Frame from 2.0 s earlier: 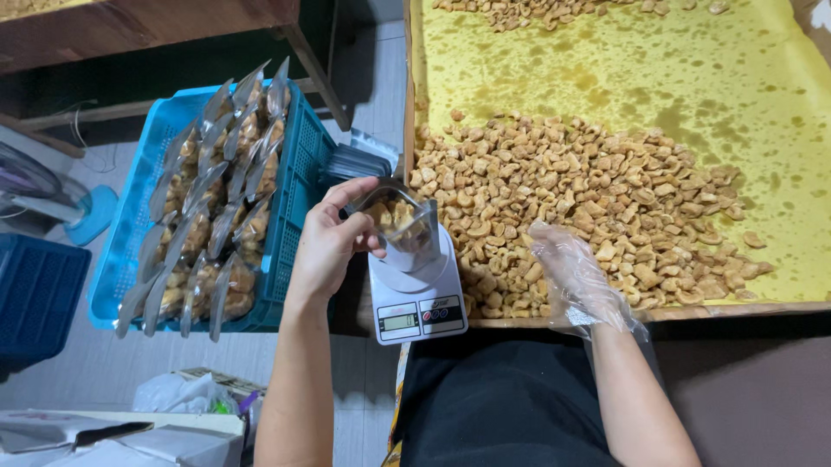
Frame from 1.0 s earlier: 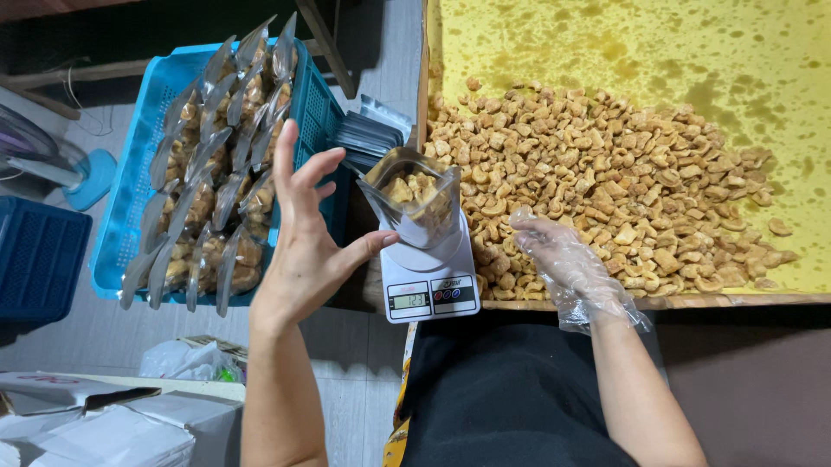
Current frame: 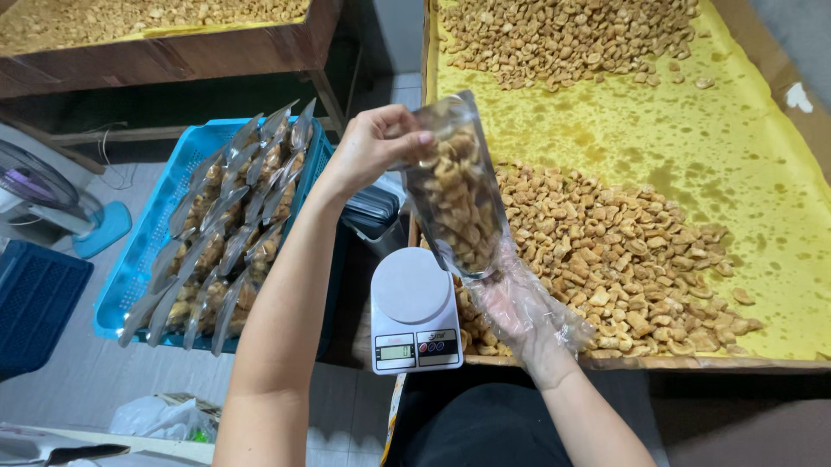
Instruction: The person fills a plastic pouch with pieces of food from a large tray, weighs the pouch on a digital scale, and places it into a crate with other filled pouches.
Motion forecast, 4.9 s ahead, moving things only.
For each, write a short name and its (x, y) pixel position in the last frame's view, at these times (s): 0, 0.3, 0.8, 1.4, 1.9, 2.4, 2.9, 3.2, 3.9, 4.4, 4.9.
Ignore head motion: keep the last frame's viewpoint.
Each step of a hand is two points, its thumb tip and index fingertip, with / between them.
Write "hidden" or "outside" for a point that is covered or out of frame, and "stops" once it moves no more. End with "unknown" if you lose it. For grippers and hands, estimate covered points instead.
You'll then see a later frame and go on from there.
clear plastic food pouch: (454, 189) (476, 189) (464, 197) (430, 162) (432, 200) (458, 213) (480, 207) (479, 207) (493, 195) (497, 196) (479, 203)
left hand: (430, 134)/(420, 140) (454, 164)/(428, 159) (450, 163)/(436, 165) (462, 230)/(409, 176) (456, 250)/(415, 207) (471, 258)/(433, 208) (483, 261)/(444, 198) (486, 257)/(447, 195) (499, 245)/(454, 183) (495, 181)/(478, 95) (479, 157)/(473, 155)
right hand: (506, 245)/(485, 232) (520, 242)/(501, 229) (505, 250)/(485, 238) (528, 231)/(517, 225) (555, 262)/(559, 259) (545, 206)/(546, 189) (541, 133)/(537, 105) (560, 127)/(568, 101) (522, 258)/(500, 262) (525, 247)/(507, 233) (515, 257)/(492, 246)

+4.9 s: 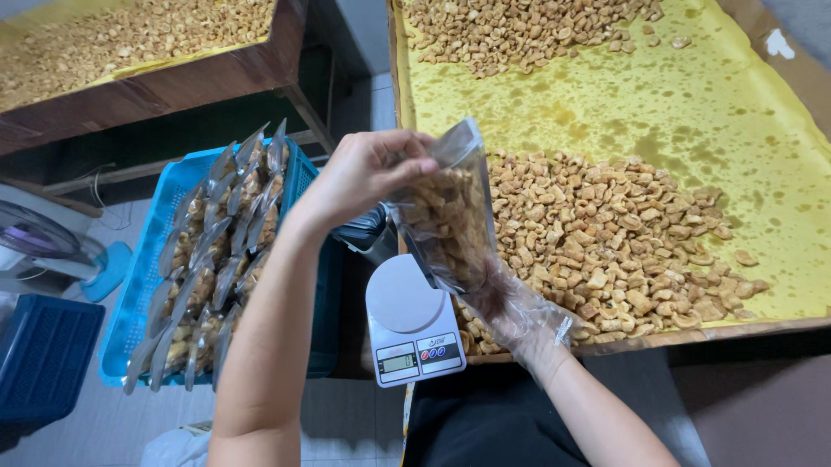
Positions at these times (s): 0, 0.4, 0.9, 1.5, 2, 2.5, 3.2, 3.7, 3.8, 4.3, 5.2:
clear plastic food pouch: (444, 211) (425, 230) (429, 226) (433, 226) (430, 239) (451, 264) (456, 233) (449, 243) (449, 244) (430, 289) (451, 403)
left hand: (432, 167)/(427, 165) (411, 215)/(421, 200) (426, 173)/(434, 162) (417, 180)/(418, 176) (411, 189)/(392, 188) (435, 238)/(422, 236) (443, 199)/(468, 193) (430, 243)/(434, 222) (440, 236)/(442, 217) (409, 246)/(390, 235) (419, 337)/(420, 304)
right hand: (493, 259)/(469, 250) (488, 269)/(464, 258) (484, 269)/(455, 261) (484, 273)/(455, 266) (487, 285)/(465, 286) (515, 280)/(497, 276) (501, 268)/(475, 253) (495, 271)/(464, 261) (492, 273)/(461, 261) (482, 326)/(467, 337) (448, 330)/(426, 325)

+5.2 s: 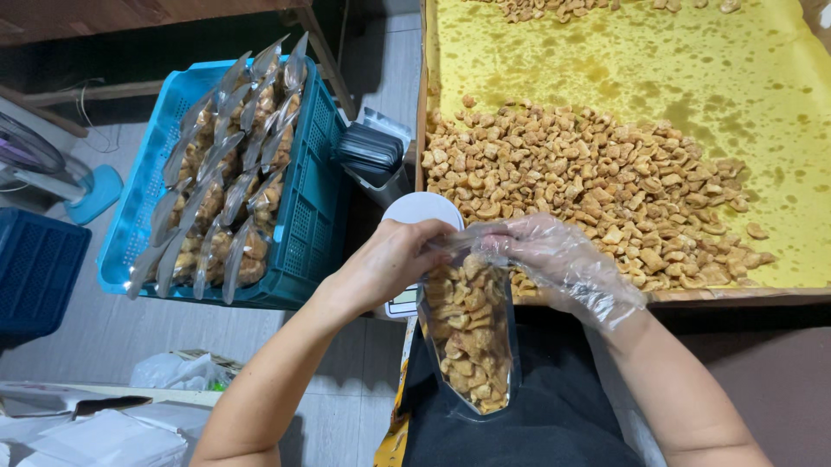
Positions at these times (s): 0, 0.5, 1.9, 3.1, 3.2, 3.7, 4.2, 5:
clear plastic food pouch: (469, 322) (471, 323) (251, 117) (196, 70) (198, 65) (209, 80) stops
clear plastic food pouch: hidden hidden hidden hidden hidden hidden (354, 185) (494, 159)
left hand: (446, 253)/(451, 221) (450, 250)/(438, 239) (216, 120)/(234, 79) (207, 76)/(190, 62) (210, 70)/(200, 62) (356, 174)/(339, 171) (357, 182)/(360, 181) (511, 186)/(503, 190)
right hand: (481, 243)/(456, 240) (482, 241)/(472, 239) (264, 63)/(239, 51) (259, 39)/(248, 31) (271, 41)/(262, 34) (484, 130)/(483, 127) (568, 236)/(561, 224) (534, 174)/(533, 160)

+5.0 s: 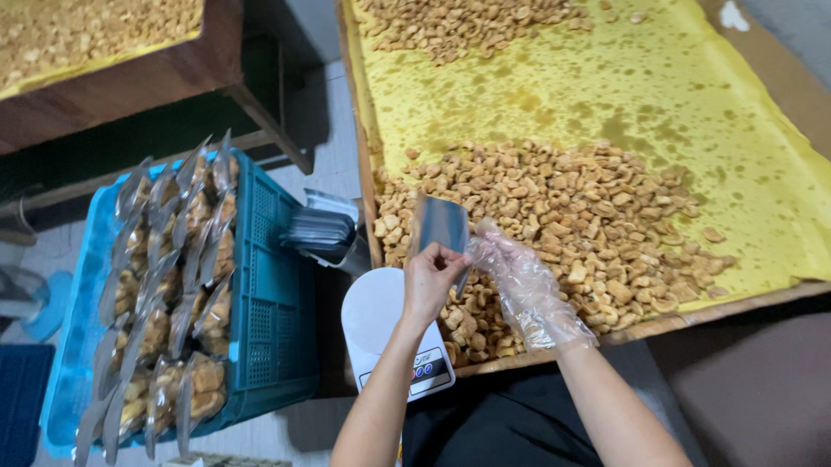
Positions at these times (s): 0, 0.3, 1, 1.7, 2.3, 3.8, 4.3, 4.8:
clear plastic food pouch: (441, 233) (438, 227) (479, 275) (470, 300) (455, 196) (488, 241) stops
left hand: (464, 258)/(457, 262) (466, 257)/(462, 249) (541, 302)/(536, 302) (511, 271)/(500, 291) (456, 253)/(471, 214) (497, 268)/(506, 261) (469, 270)/(461, 219) (447, 252)/(422, 221)
right hand: (483, 247)/(479, 229) (501, 244)/(517, 214) (485, 219)/(526, 175) (492, 252)/(478, 208) (510, 247)/(503, 231) (511, 269)/(503, 267) (498, 241)/(493, 255) (502, 257)/(494, 251)

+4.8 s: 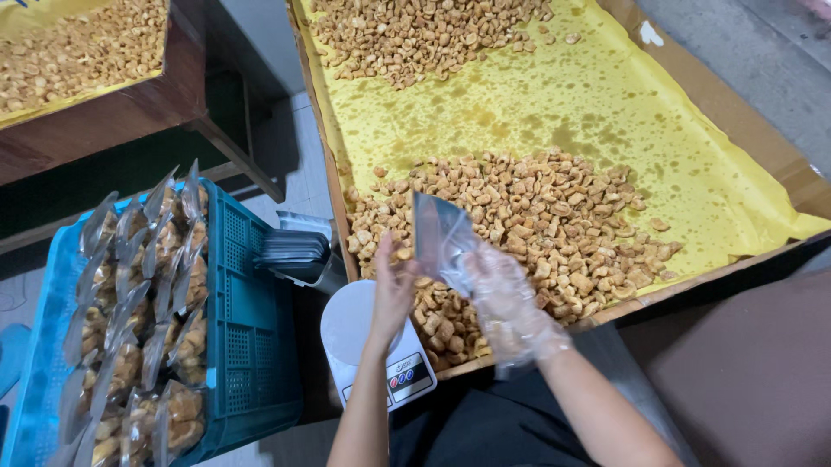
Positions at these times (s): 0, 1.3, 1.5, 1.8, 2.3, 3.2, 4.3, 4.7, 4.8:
clear plastic food pouch: (443, 240) (459, 250) (464, 247) (456, 242) (395, 230) (395, 229) (411, 225) (474, 233) (471, 227)
handful of golden food pieces: hidden hidden hidden hidden hidden hidden (496, 231) (498, 156) (495, 148)
left hand: (410, 259)/(384, 231) (389, 254)/(392, 265) (393, 251)/(400, 257) (423, 251)/(427, 240) (375, 242)/(385, 208) (369, 246)/(380, 207) (399, 242)/(402, 200) (469, 225)/(470, 196) (469, 216)/(465, 190)
right hand: (460, 258)/(453, 253) (515, 256)/(513, 250) (525, 249)/(521, 241) (455, 263)/(454, 230) (450, 326)/(432, 289) (506, 256)/(519, 223) (494, 232)/(487, 220) (518, 121)/(494, 124) (505, 117)/(489, 118)

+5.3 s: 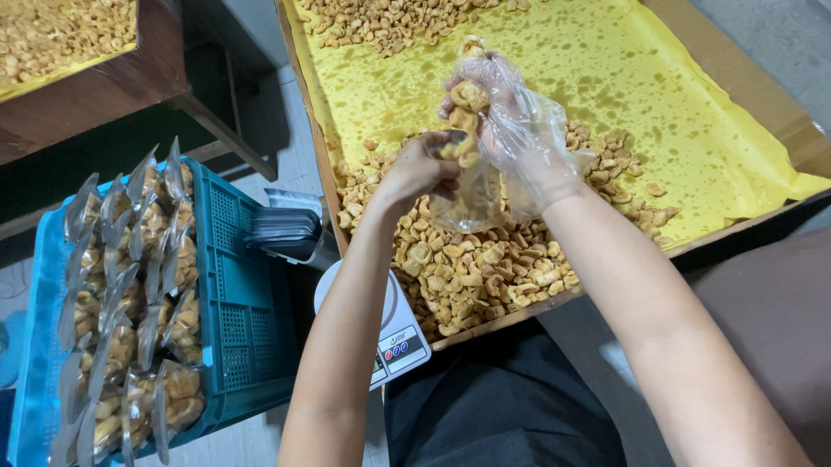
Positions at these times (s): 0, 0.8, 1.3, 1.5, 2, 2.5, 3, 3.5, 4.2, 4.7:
clear plastic food pouch: (467, 188) (446, 187) (436, 198) (425, 201) (413, 199) (456, 205) (461, 199) (451, 196) (450, 210) (416, 212)
handful of golden food pieces: (466, 110) (470, 73) hidden hidden hidden hidden hidden hidden hidden hidden
handful of golden food pieces: hidden hidden hidden hidden (475, 247) (516, 157) (449, 123) (488, 109) hidden hidden
left hand: (458, 169)/(449, 139) (430, 193)/(436, 151) (411, 191)/(417, 157) (399, 188)/(405, 159) (389, 199)/(396, 158) (438, 209)/(441, 165) (443, 196)/(448, 160) (427, 199)/(439, 161) (423, 195)/(434, 167) (395, 213)/(406, 179)
right hand: (477, 62)/(466, 68) (455, 90)/(451, 65) (475, 154)/(469, 118) (471, 283)/(465, 231) (497, 260)/(471, 241) (495, 152)/(496, 158) (437, 137)/(423, 119) (465, 108)/(456, 99) (450, 114)/(443, 99) (512, 235)/(508, 229)

